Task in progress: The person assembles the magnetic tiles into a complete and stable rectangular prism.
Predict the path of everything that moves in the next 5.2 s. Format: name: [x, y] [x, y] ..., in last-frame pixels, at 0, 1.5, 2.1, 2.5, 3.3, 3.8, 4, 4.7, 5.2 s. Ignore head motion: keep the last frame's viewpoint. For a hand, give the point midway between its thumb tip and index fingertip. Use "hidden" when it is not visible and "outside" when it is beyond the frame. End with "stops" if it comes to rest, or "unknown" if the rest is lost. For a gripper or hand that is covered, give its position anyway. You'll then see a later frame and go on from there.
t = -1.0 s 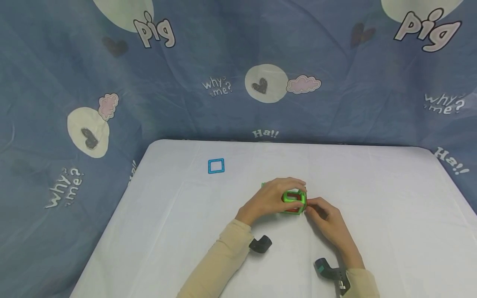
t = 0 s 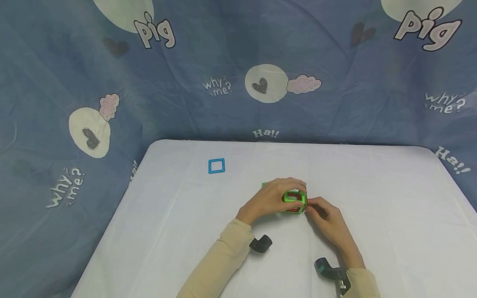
left hand: [296, 199] [295, 200] [295, 201] [295, 201] [293, 191] [277, 177] [268, 173] [216, 162] [215, 163]

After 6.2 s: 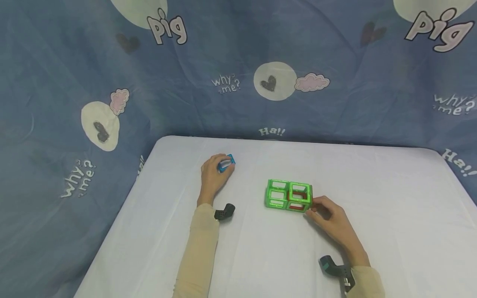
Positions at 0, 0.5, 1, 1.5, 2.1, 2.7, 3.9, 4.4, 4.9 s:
blue square magnetic tile: [226, 163] [231, 164] [241, 166] [243, 167] [256, 172] [266, 177] [279, 187] stops
left hand: [225, 161] [230, 161] [239, 164] [242, 166] [254, 170] [264, 175] [278, 190] stops

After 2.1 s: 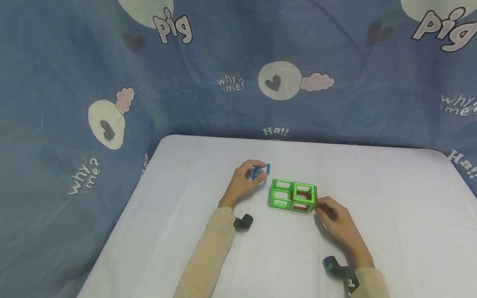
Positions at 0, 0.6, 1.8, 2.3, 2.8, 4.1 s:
blue square magnetic tile: [260, 171] [270, 176] [282, 187] stops
left hand: [258, 170] [268, 175] [282, 190] stops

